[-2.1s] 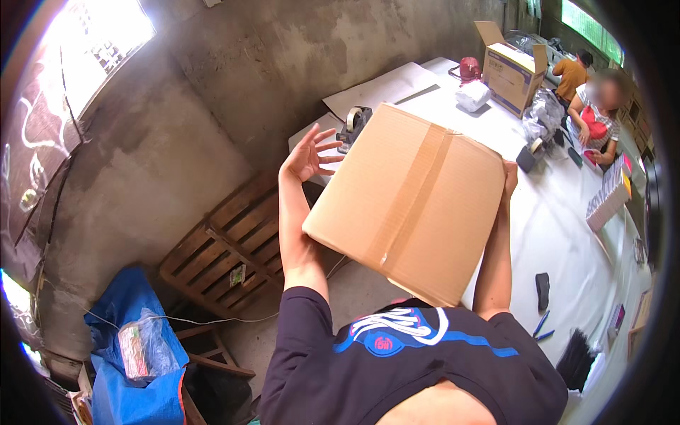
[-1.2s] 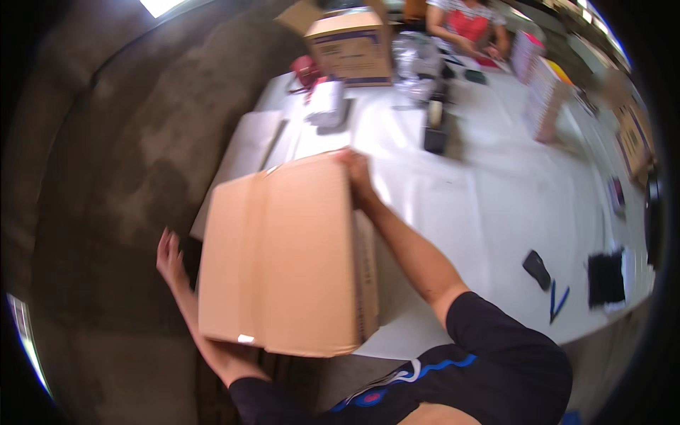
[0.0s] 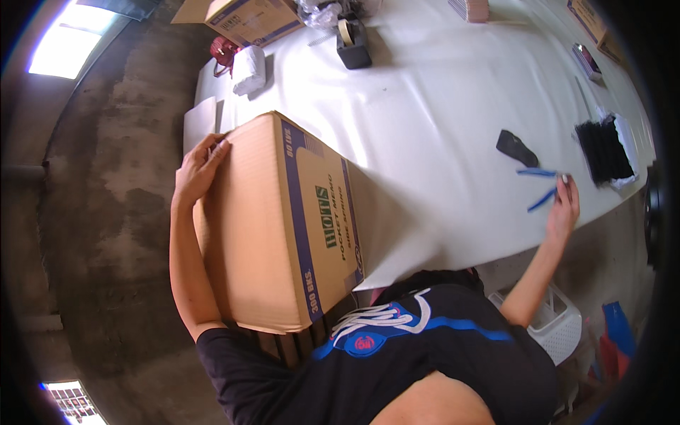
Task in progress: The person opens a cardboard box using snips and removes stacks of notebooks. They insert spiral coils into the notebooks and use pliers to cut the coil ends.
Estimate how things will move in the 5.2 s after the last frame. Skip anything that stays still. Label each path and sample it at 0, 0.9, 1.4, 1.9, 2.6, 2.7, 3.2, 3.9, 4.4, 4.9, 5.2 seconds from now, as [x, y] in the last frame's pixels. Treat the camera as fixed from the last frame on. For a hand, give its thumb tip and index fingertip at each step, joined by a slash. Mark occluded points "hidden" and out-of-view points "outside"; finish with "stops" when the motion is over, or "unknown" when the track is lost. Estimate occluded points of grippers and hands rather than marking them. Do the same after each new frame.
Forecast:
cardboard box of notebooks: [276, 221] [266, 224] [269, 224] [266, 224] [270, 219] [271, 221] [271, 232] [242, 224] [248, 227] [216, 270] [213, 284]
blue-handled snips: [546, 185] [216, 111] [223, 126] [225, 125] [209, 146] [208, 147] [214, 183] [195, 231] [175, 319] [258, 326] [252, 329]
left hand: [223, 142]/[223, 142] [198, 146]/[201, 153] [196, 139]/[209, 159] [192, 142]/[204, 155] [228, 161]/[213, 153] [227, 160]/[212, 153] [202, 131]/[208, 133] [130, 157]/[145, 147] [188, 234]/[182, 220] [173, 251]/[214, 222] [155, 250]/[197, 227]
right hand: [561, 182]/[565, 173] [219, 124]/[221, 130] [215, 146]/[218, 142] [218, 141]/[219, 141] [216, 134]/[223, 122] [215, 133]/[222, 122] [220, 155]/[225, 143] [226, 174]/[236, 167] [210, 255]/[207, 245] [269, 312]/[273, 311] [259, 311]/[266, 310]

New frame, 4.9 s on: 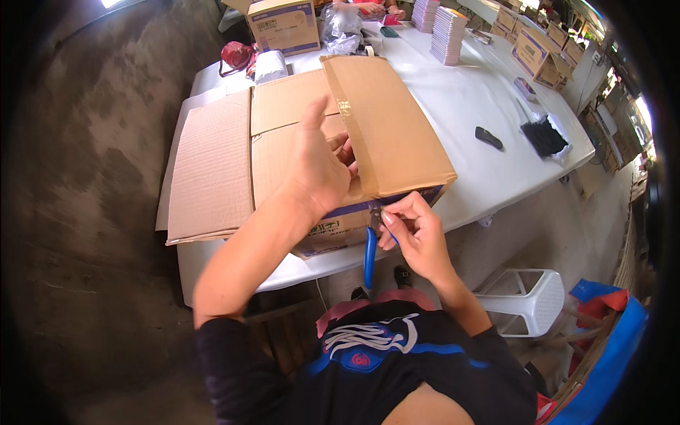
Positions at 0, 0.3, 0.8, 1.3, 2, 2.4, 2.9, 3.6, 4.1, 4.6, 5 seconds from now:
cardboard box of notebooks: [335, 159] [351, 159] [353, 157] [353, 155] [405, 113] [397, 141] [393, 153] [333, 170] [320, 159] [256, 201] [256, 201]
blue-handled snips: [375, 239] [371, 240] [366, 232] [483, 227] [493, 152] [502, 148] stops
clear plastic sheet: hidden hidden hidden hidden hidden hidden [433, 123] [351, 144] [381, 59] outside [126, 215]
left hand: [331, 97]/[332, 118] [309, 86]/[338, 102] [333, 87]/[354, 96] outside [478, 180]/[463, 141] [399, 96]/[375, 105] [426, 266]/[375, 211] [396, 236]/[352, 213] [368, 252]/[353, 206] [234, 278]/[195, 265] [217, 296]/[209, 292]
right hand: [388, 216]/[390, 216] [381, 212]/[386, 212] [375, 205]/[379, 205] [502, 204]/[509, 191] [496, 143]/[497, 139] [478, 101]/[479, 91] [495, 102]/[494, 100] [414, 167]/[379, 136] [421, 56]/[406, 46] unknown

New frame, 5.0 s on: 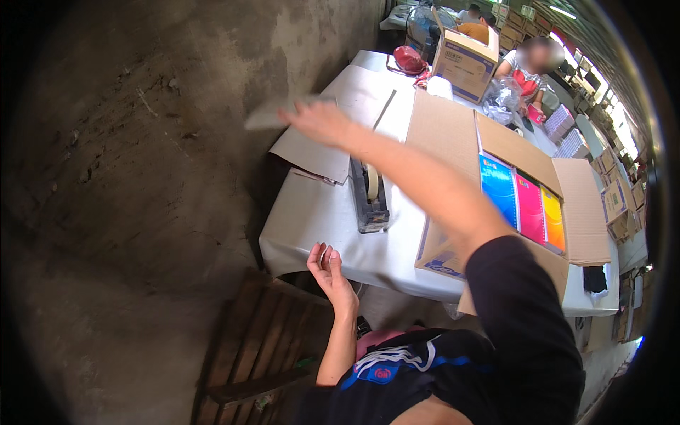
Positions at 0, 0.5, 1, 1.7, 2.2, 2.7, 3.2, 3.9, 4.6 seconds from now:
cardboard box of notebooks: [505, 202] [505, 202] [491, 205] [470, 201] [442, 204] [452, 190] [496, 192] [478, 199] [486, 183]
clear plastic sheet: [278, 114] [314, 177] stops
left hand: [333, 252]/[318, 244] [406, 286]/[366, 248] [497, 332]/[502, 264] [438, 208]/[433, 215] [479, 284]/[451, 289] [507, 289]/[495, 264] [522, 131]/[510, 88] [419, 181]/[398, 199] [426, 217]/[410, 215]
right hand: [302, 124]/[279, 110] [323, 69]/[297, 54] [576, 236]/[580, 204] [515, 225]/[507, 211] [507, 190]/[499, 184] [508, 169]/[494, 166] [544, 255]/[535, 237] [484, 263]/[493, 236] [485, 251]/[493, 227]

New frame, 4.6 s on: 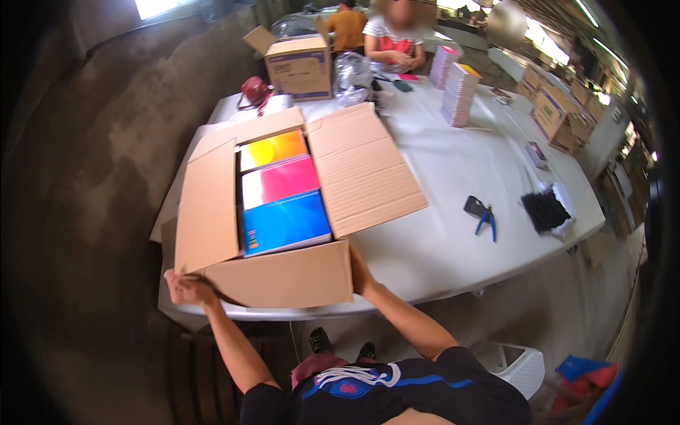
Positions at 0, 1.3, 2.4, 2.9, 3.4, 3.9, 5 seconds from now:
cardboard box of notebooks: [276, 202] [245, 189] [266, 218] [251, 212] stops
yellow-covered notebook stack: [273, 150] [273, 150] [284, 161] [281, 159] [274, 155] [279, 162] [274, 153]
left hand: [170, 276]/[187, 271] [226, 265]/[255, 219] [179, 257]/[180, 230] [172, 233]/[180, 188] [185, 243]/[205, 190] [228, 199]/[237, 145] [228, 215]/[241, 155]
right hand: [329, 264]/[334, 234] [276, 165]/[295, 147] [273, 175]/[295, 173] [279, 176]/[292, 180] [278, 166]/[287, 168] [283, 173]/[290, 160] [305, 159]/[287, 155]

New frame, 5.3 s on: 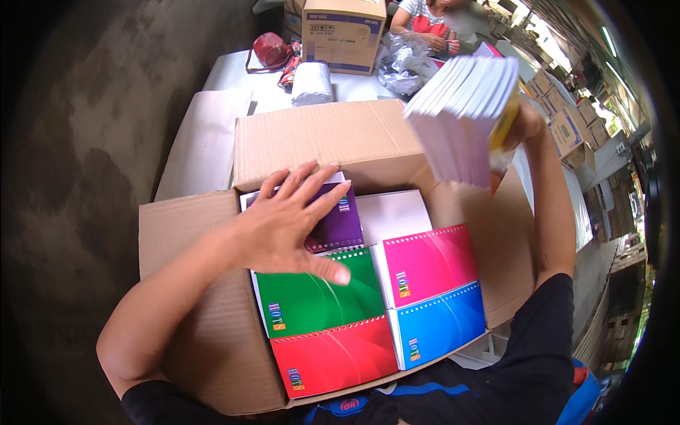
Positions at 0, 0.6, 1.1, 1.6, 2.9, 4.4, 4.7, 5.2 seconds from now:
yellow-covered notebook stack: [467, 119] [592, 204] [579, 247] [575, 245] [569, 256] [563, 312] [565, 300] [534, 287]
white notebook stack: [393, 216] [377, 201] [350, 211] [357, 220] [448, 205] [522, 285] [518, 276] [501, 278]
left hand: [343, 279]/[342, 182] [365, 229]/[346, 198] [377, 226]/[349, 219] [396, 224]/[373, 225] [433, 245]/[477, 170] [539, 279]/[524, 283] [539, 259]/[526, 274] [519, 256]/[508, 274]
right hand: [495, 141]/[463, 100] [615, 185]/[599, 153] [588, 237]/[581, 222] [580, 239]/[572, 222] [575, 247]/[570, 236] [557, 315]/[548, 303] [556, 303]/[547, 291] [526, 285]/[511, 278]

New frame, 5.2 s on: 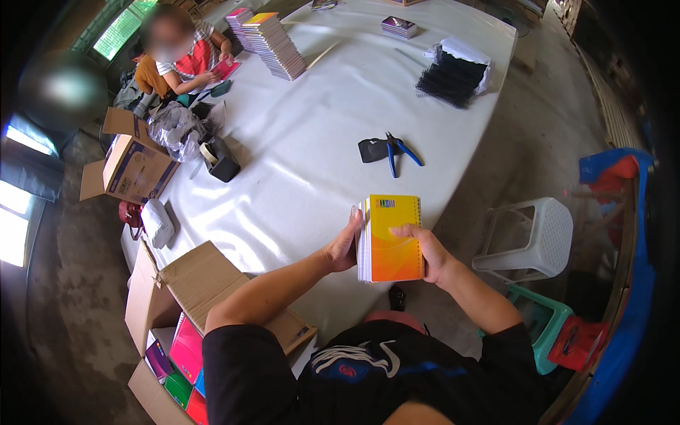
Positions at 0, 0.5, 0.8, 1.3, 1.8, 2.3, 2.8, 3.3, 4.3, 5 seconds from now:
yellow-covered notebook stack: [392, 238] [368, 215] [350, 218] stops
white notebook stack: [362, 244] [350, 226] [342, 234] stops
left hand: [358, 206]/[391, 215] [343, 202]/[351, 202] [349, 171]/[335, 133] [248, 401]/[254, 381] [165, 370]/[156, 343] [158, 348]/[149, 328] [239, 297]/[239, 293] [231, 295]/[233, 289] [219, 309]/[221, 296] [224, 307]/[225, 288]
right hand: [395, 231]/[379, 230] [367, 207]/[356, 208] [359, 201]/[356, 201] [276, 313]/[245, 217] [303, 380]/[236, 368] [300, 389]/[253, 386] [289, 380]/[253, 382] [279, 381]/[256, 387] stops

